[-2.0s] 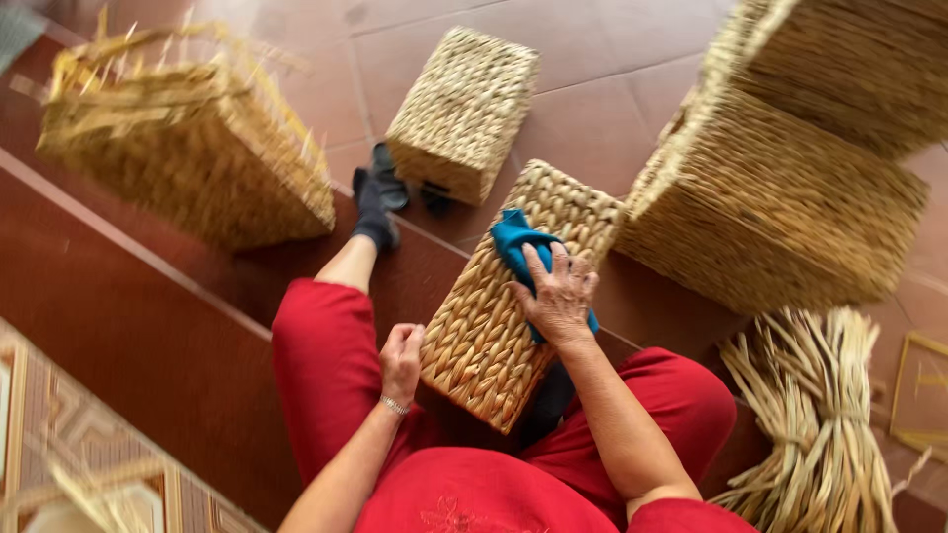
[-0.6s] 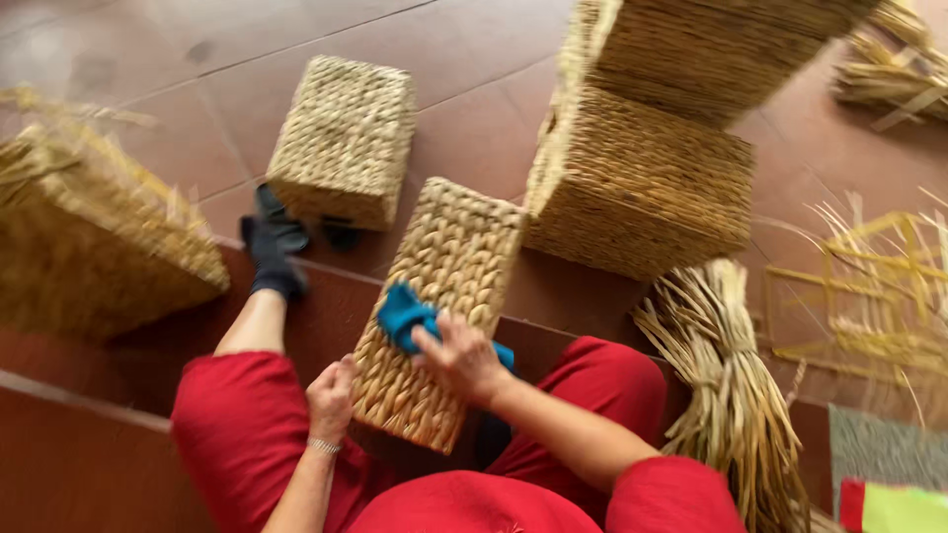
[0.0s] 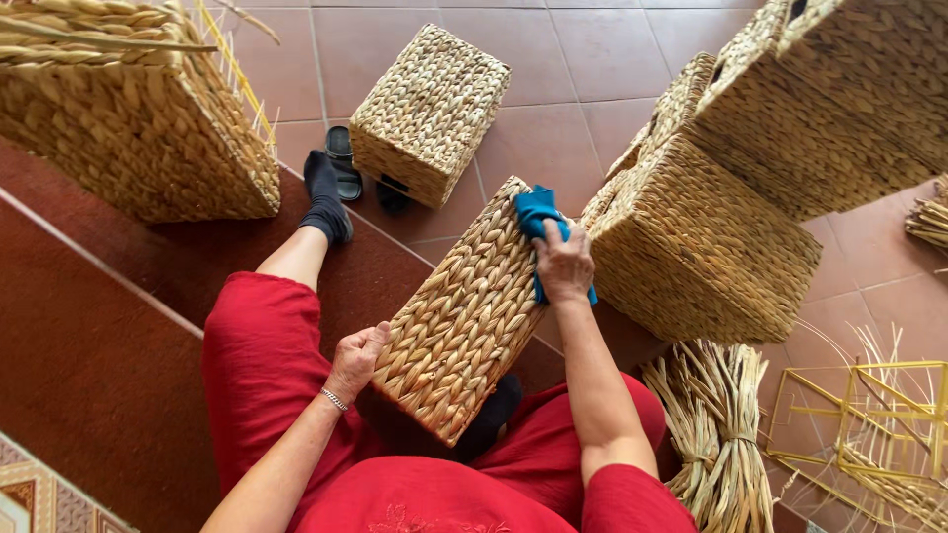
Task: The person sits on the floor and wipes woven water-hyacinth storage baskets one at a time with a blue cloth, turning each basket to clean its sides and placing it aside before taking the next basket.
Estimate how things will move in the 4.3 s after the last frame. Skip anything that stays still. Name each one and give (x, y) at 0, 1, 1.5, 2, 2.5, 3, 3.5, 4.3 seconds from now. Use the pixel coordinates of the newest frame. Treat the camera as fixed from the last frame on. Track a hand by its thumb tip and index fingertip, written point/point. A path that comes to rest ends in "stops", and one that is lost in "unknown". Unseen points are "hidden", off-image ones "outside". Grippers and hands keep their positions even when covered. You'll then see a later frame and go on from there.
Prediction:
blue cloth: (541, 218) (547, 230) (388, 391) (537, 228) (383, 395) (551, 267) (410, 385) (377, 423)
left hand: (388, 322)/(397, 338) (365, 336)/(379, 351) (351, 330)/(357, 365) (358, 338)/(374, 357) (340, 334)/(351, 368) (364, 342)/(358, 372) (366, 340)/(368, 366) (354, 348)/(362, 372)
right hand: (533, 239)/(545, 220) (538, 246)/(551, 231) (396, 433)/(392, 412) (528, 248)/(543, 230) (398, 432)/(392, 414) (541, 267)/(556, 251) (439, 412)/(424, 401) (399, 453)/(382, 432)

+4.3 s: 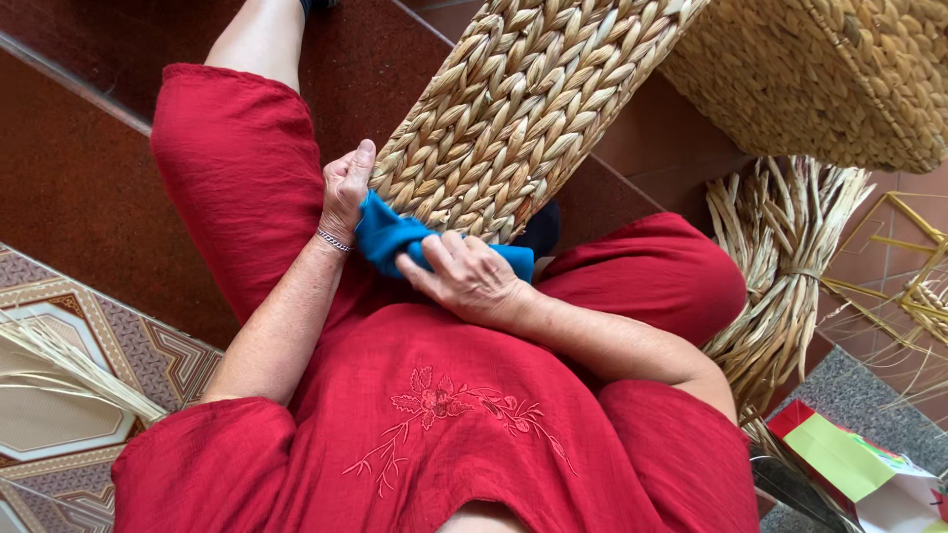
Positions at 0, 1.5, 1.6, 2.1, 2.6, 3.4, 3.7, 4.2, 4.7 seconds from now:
woven water-hyacinth storage basket: (518, 107) (491, 104) (491, 104) (496, 96) (493, 104) (496, 97) (510, 90) (496, 109) (492, 108)
blue cloth: (394, 240) outside outside outside (549, 18) outside (462, 51) (514, 6) outside
left hand: (365, 142)/(379, 173) (480, 70)/(458, 2) (485, 62)/outside (490, 68)/outside (489, 56)/(476, 27) (393, 115)/(387, 144) (383, 116)/(385, 142) (356, 133)/(370, 147) (357, 146)/(377, 160)
right hand: (422, 273)/(400, 251) (629, 15)/outside (632, 10)/outside (635, 8)/outside (535, 76)/(553, 34) outside (471, 114)/(470, 88) (521, 57)/(528, 25) (517, 52)/(534, 27)

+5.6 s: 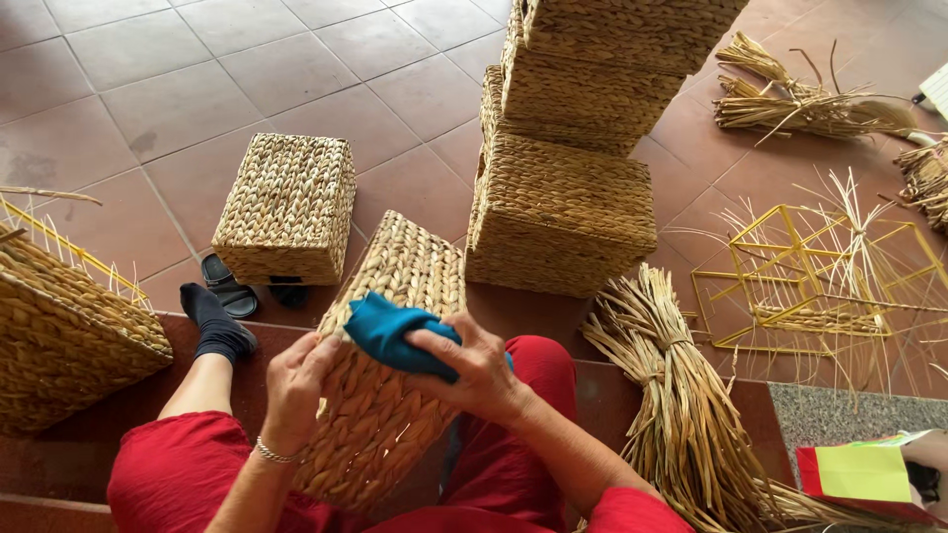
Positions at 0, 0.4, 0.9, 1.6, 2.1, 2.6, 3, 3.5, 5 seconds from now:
woven water-hyacinth storage basket: (385, 370) (354, 392) (360, 317) (358, 316) (368, 290) (355, 313) (351, 285) (361, 322) (375, 338)
blue cloth: (397, 332) (410, 278) (437, 234) (426, 238) (337, 377) (424, 232) (381, 262) (480, 255) (415, 244)
left hand: (330, 343)/(342, 347) (326, 303)/(343, 298) (295, 344)/(302, 364) (309, 317)/(313, 349) (291, 328)/(295, 361) (321, 375)/(319, 363) (325, 341)/(314, 350) (377, 280)/(354, 303) (300, 404)/(312, 429)
right hand: (412, 382)/(413, 334) (412, 307)/(416, 265) (431, 256)/(445, 226) (429, 237)/(441, 217) (363, 426)/(352, 395) (423, 229)/(436, 203) (394, 297)/(393, 267) (480, 252)/(488, 230) (410, 241)/(417, 219)

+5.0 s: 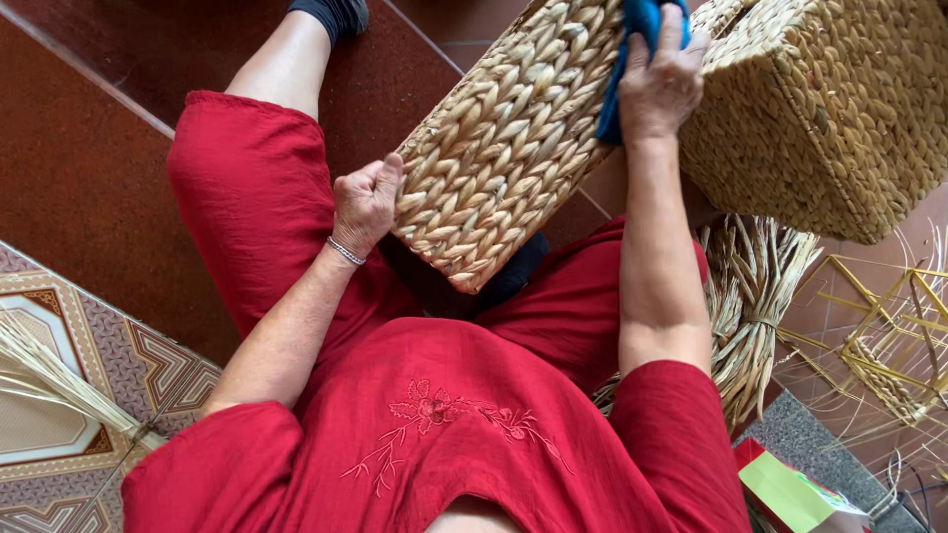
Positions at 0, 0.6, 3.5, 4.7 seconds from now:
woven water-hyacinth storage basket: (511, 133) (494, 147) (455, 179) (514, 103)
blue cloth: (640, 30) (555, 63) (546, 170) (423, 166)
left hand: (394, 157)/(393, 186) (380, 153)/(387, 180) (365, 146)/(364, 164) (370, 139)/(360, 165)
right hand: (639, 21)/outside (563, 70)/(568, 40) (550, 117)/(570, 135) (462, 202)/(444, 183)

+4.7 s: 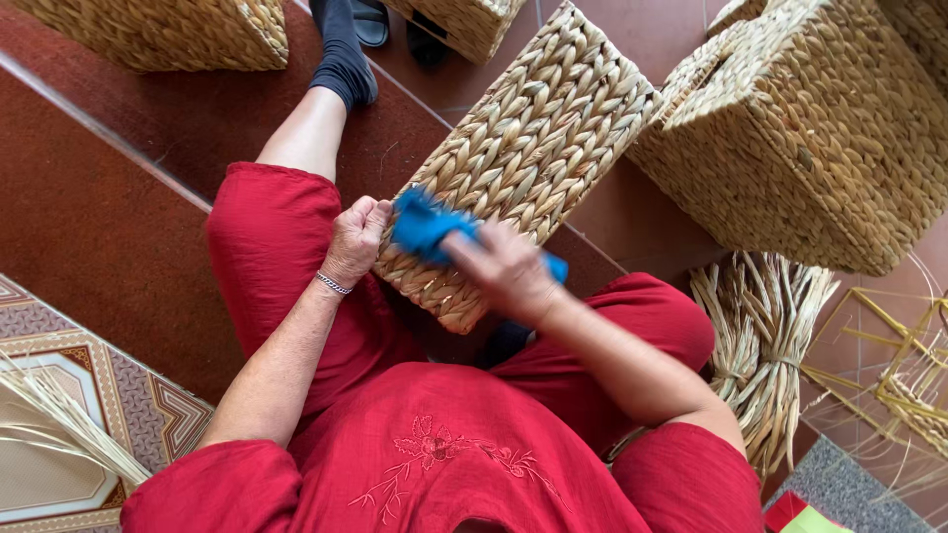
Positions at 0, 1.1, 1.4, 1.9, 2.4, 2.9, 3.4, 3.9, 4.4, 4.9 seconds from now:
woven water-hyacinth storage basket: (515, 166) (500, 174) (496, 177) (499, 164) (492, 174) (492, 179) (498, 168) (482, 191) (494, 178) (482, 191)
blue cloth: (432, 227) (560, 108) (538, 113) (463, 160) (445, 156) (551, 85) (387, 279) (578, 72) (406, 256) (566, 92)
left hand: (385, 203)/(377, 226) (387, 185)/(395, 212) (390, 207)/(397, 226) (389, 182)/(398, 214) (384, 188)/(400, 198) (378, 195)/(389, 203) (377, 213)/(384, 229) (369, 212)/(384, 234) (363, 213)/(378, 229) (367, 210)/(379, 238)
right hand: (471, 258)/(452, 241) (557, 143)/(572, 107) (535, 155)/(546, 129) (488, 185)/(487, 160) (463, 203)/(458, 181) (550, 113)/(565, 82) (418, 316)/(404, 297) (562, 105)/(589, 78) (435, 286)/(424, 270) (548, 138)/(566, 110)

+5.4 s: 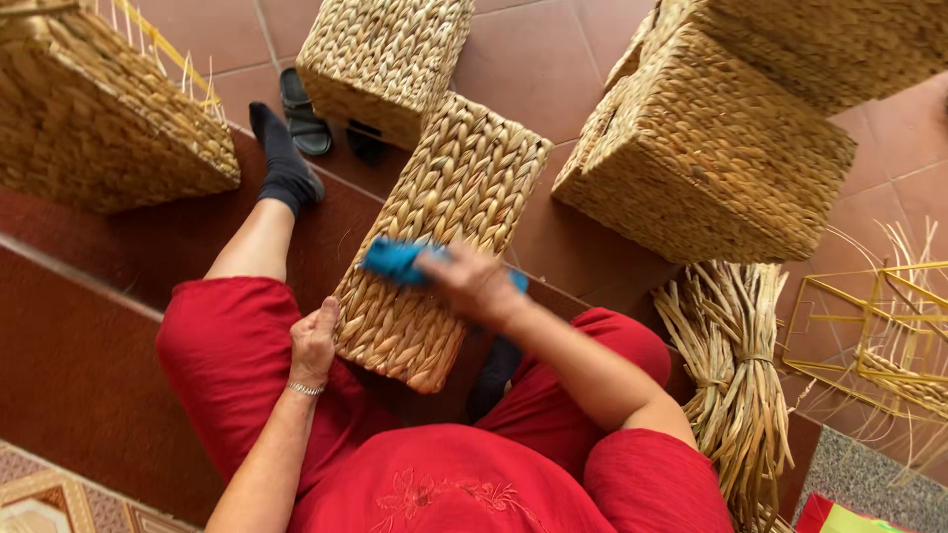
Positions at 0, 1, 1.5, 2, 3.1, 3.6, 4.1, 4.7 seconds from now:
woven water-hyacinth storage basket: (440, 240) (375, 223) (367, 219) (372, 191) (391, 225) (408, 211) (391, 204) (403, 191)
blue cloth: (400, 262) (475, 237) (470, 318) (476, 310) (444, 354) (431, 349) (437, 358) (471, 333)
left hand: (331, 296)/(333, 329) (241, 264)/(278, 242) (235, 268)/(269, 237) (256, 264)/(274, 250) unknown
right hand: (440, 274)/(422, 261) (471, 213)/(487, 205) (468, 246)/(438, 252) (476, 238)/(451, 237) (462, 291)/(443, 297) (466, 300)/(439, 308) (481, 303)/(454, 297) (513, 275)/(474, 261)

